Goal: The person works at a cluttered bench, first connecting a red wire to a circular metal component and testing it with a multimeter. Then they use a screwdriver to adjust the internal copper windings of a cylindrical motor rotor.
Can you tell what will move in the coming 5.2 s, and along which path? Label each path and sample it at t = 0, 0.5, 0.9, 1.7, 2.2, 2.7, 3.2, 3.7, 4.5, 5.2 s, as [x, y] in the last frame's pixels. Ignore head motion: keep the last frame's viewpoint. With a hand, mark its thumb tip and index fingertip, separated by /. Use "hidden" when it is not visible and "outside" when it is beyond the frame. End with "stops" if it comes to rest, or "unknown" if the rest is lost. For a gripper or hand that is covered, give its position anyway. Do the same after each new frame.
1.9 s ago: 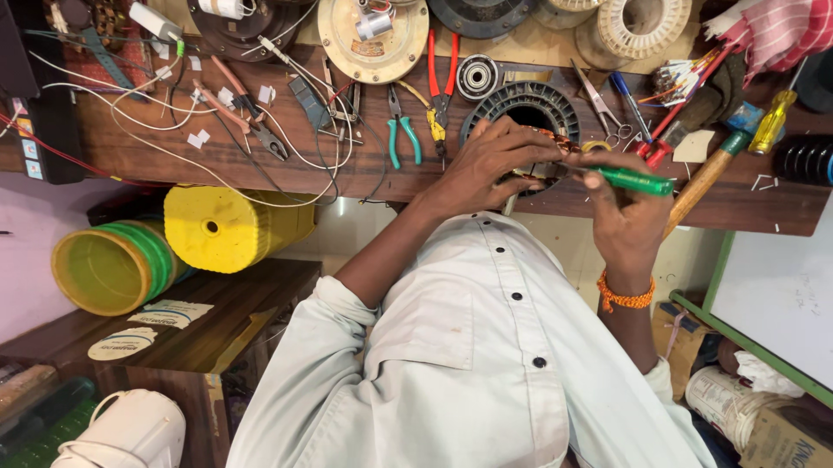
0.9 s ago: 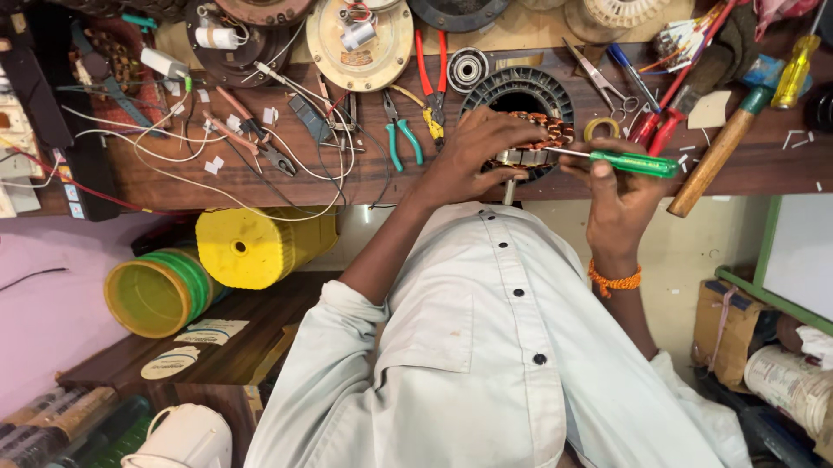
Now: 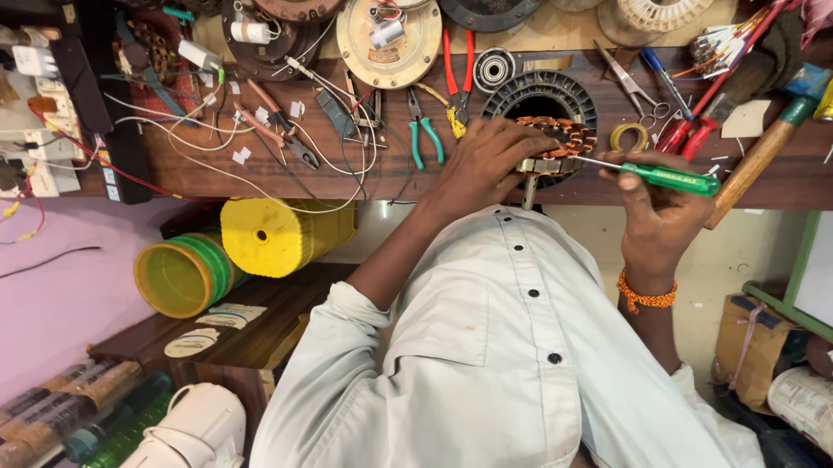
green-handled screwdriver: [644, 172] [628, 177] [638, 165] [631, 160] [661, 186] [637, 187] [617, 182] [617, 162] [643, 171] [679, 169]
left hand: [528, 174]/[552, 140] [544, 188]/[567, 144] [546, 189]/[573, 145] [555, 185]/[572, 145] [522, 166]/[546, 142] [541, 189]/[556, 138] [545, 185]/[553, 148] [547, 186]/[558, 141] [545, 182]/[554, 145] [546, 174]/[548, 136]
right hand: [622, 170]/[633, 156] [596, 175]/[611, 159] [602, 160]/[610, 146] [596, 162]/[619, 134] [639, 184]/[652, 157] [613, 180]/[626, 164] [587, 176]/[599, 157] [582, 160]/[586, 140] [617, 166]/[621, 148] [674, 166]/[664, 153]

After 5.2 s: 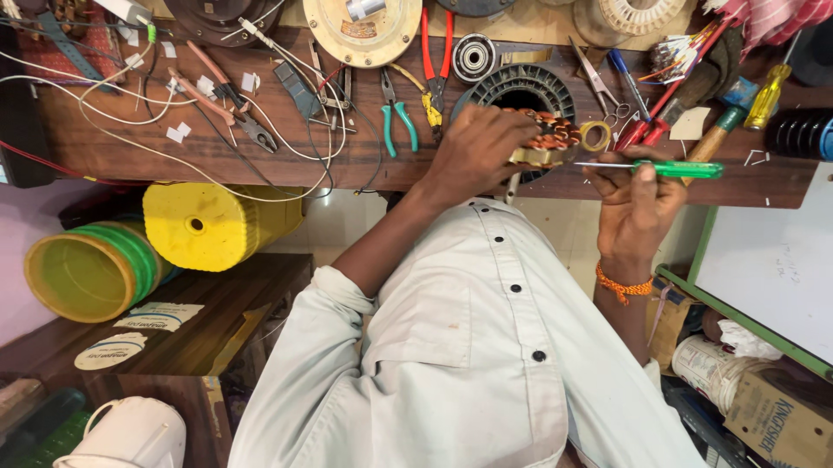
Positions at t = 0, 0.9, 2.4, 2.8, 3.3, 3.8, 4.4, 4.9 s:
green-handled screwdriver: [649, 168] [598, 173] [598, 158] [598, 176] [600, 169] [595, 177] [586, 159] [598, 163]
left hand: [524, 167]/[531, 130] [520, 178]/[529, 128] [537, 167]/[544, 112] [501, 156]/[519, 117] [502, 157]/[521, 119] [513, 150]/[531, 112] [511, 150]/[524, 111] [516, 146]/[530, 105]
right hand: [646, 165]/[636, 152] [572, 167]/[578, 151] [562, 149]/[573, 131] [567, 164]/[577, 150] [568, 162]/[578, 146] [563, 168]/[577, 149] [556, 156]/[561, 142] [565, 152]/[578, 134]

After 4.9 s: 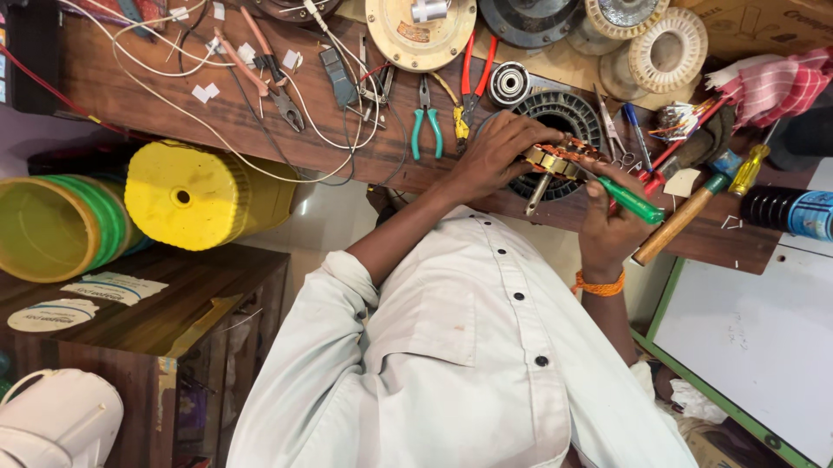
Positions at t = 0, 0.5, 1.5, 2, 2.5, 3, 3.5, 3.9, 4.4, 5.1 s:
green-handled screwdriver: [617, 192] [649, 206] [594, 183] [594, 188] [590, 187] [587, 186] [586, 187] [589, 191] [599, 184] [606, 210]
copper-wound motor rotor with shaft: [556, 157] [551, 158] [544, 156] [545, 159] [543, 158] [544, 161] [543, 160] [542, 160] [545, 157] [538, 167]
left hand: [536, 170]/[560, 131] [534, 175]/[554, 140] [519, 179]/[536, 148] [522, 181]/[538, 149] [518, 183]/[537, 149] [505, 181]/[540, 149] [512, 182]/[541, 149] [521, 185]/[536, 149] [527, 183]/[549, 142] [533, 207]/[567, 168]
right hand: [589, 177]/[601, 164] [639, 197]/[643, 183] [564, 176]/[575, 162] [566, 179]/[576, 165] [562, 179]/[571, 164] [561, 179]/[569, 164] [562, 181]/[568, 164] [563, 183]/[570, 167] [579, 178]/[580, 164] [577, 197]/[583, 184]

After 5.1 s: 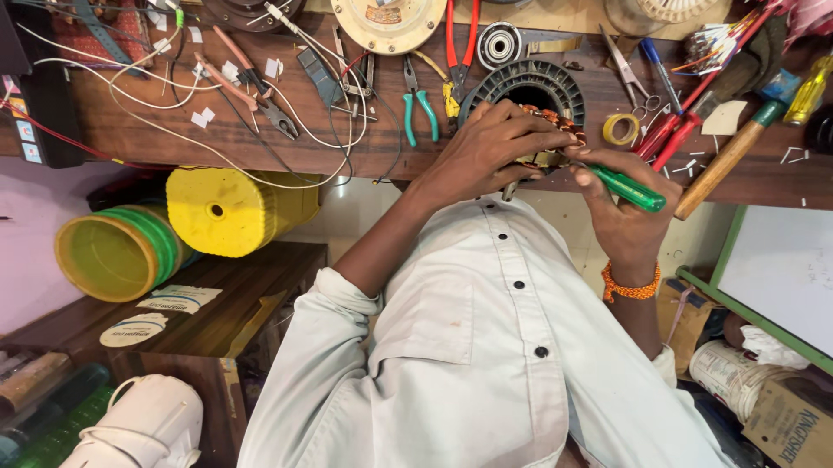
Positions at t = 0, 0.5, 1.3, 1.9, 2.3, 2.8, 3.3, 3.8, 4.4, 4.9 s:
green-handled screwdriver: [613, 179] [617, 168] [607, 183] [613, 159] [688, 157] [609, 174] [596, 175] [606, 167] [611, 165] [651, 170]
left hand: [537, 181]/[568, 135] [532, 184]/[564, 144] [531, 188]/[561, 127] [523, 194]/[551, 150] [495, 166]/[517, 132] [525, 183]/[547, 129] [529, 183]/[548, 143] [532, 180]/[551, 130] [531, 187]/[549, 144] [499, 172]/[527, 123]
right hand: [577, 170]/[584, 153] [577, 164]/[593, 136] [583, 178]/[592, 163] [591, 158]/[598, 141] [695, 154]/[686, 144] [590, 169]/[601, 156] [563, 163]/[571, 152] [580, 158]/[585, 143] [573, 160]/[583, 157] [637, 164]/[633, 153]

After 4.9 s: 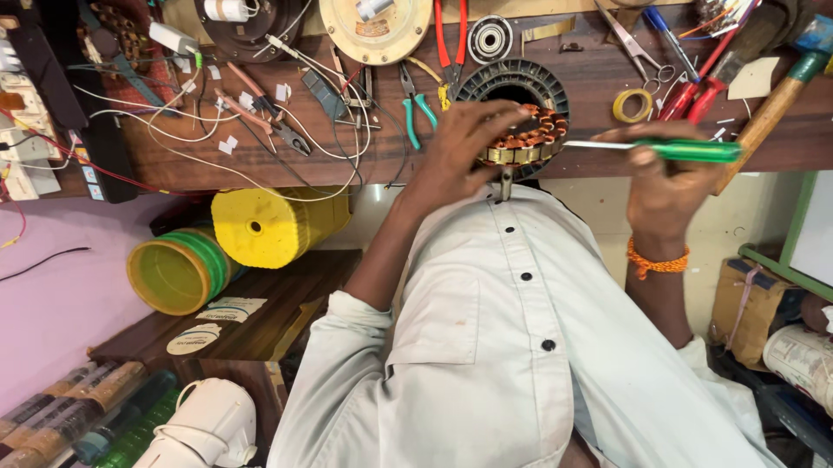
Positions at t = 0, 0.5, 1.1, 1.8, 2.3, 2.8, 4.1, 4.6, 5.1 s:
green-handled screwdriver: [653, 148] [646, 149] [670, 139] [615, 121] [596, 151] [579, 110] [606, 47] [565, 49] [566, 52]
copper-wound motor rotor with shaft: [519, 134] [517, 129] [498, 119] [525, 112] [528, 112] [528, 114] [537, 109] [530, 110] [526, 112]
left hand: [499, 166]/[518, 115] [488, 142]/[521, 121] [479, 142]/[460, 79] [542, 175]/[515, 58] [542, 174]/[516, 56] [546, 177]/[518, 59] [548, 174]/[524, 59] [538, 174]/[519, 62] [538, 174]/[516, 60]
right hand: [636, 144]/[634, 132] [635, 143]/[632, 131] [658, 132]/[653, 122] [589, 129]/[655, 68] [565, 148]/[577, 131] [556, 121]/[559, 92] [563, 69]/[580, 60] [542, 80]/[552, 51] [537, 77]/[551, 58]

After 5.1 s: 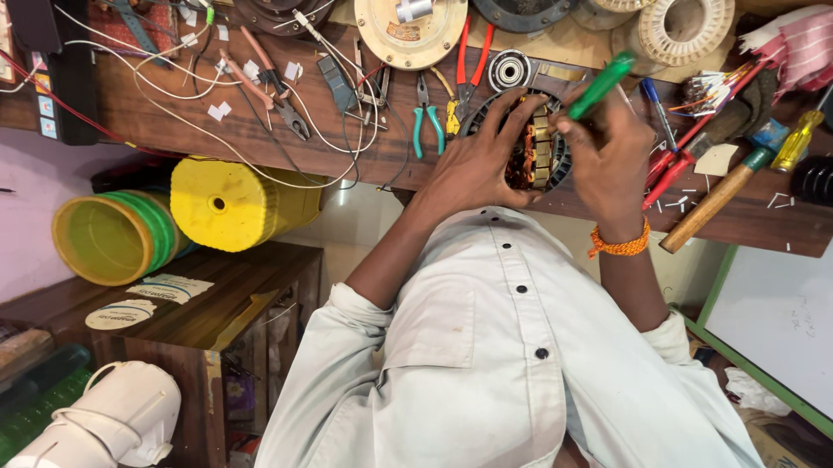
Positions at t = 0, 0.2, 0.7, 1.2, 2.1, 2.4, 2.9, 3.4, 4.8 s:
green-handled screwdriver: [588, 97] [578, 85] [594, 81] [607, 128] [595, 132] [627, 148] [670, 129] [612, 119] [672, 118]
left hand: [534, 203]/[537, 95] [532, 203]/[537, 94] [528, 201]/[536, 92] [522, 201]/[532, 95] [534, 210]/[545, 99] [530, 217]/[550, 111] [528, 206]/[544, 102] [527, 206]/[541, 101] [525, 202]/[524, 100]
right hand: [559, 114]/[573, 100] [548, 109]/[566, 96] [562, 104]/[570, 91] [571, 136]/[586, 119] [569, 136]/[580, 128] [584, 143]/[596, 141] [623, 127]/[639, 117] [575, 125]/[589, 111] [638, 118]/[646, 109]

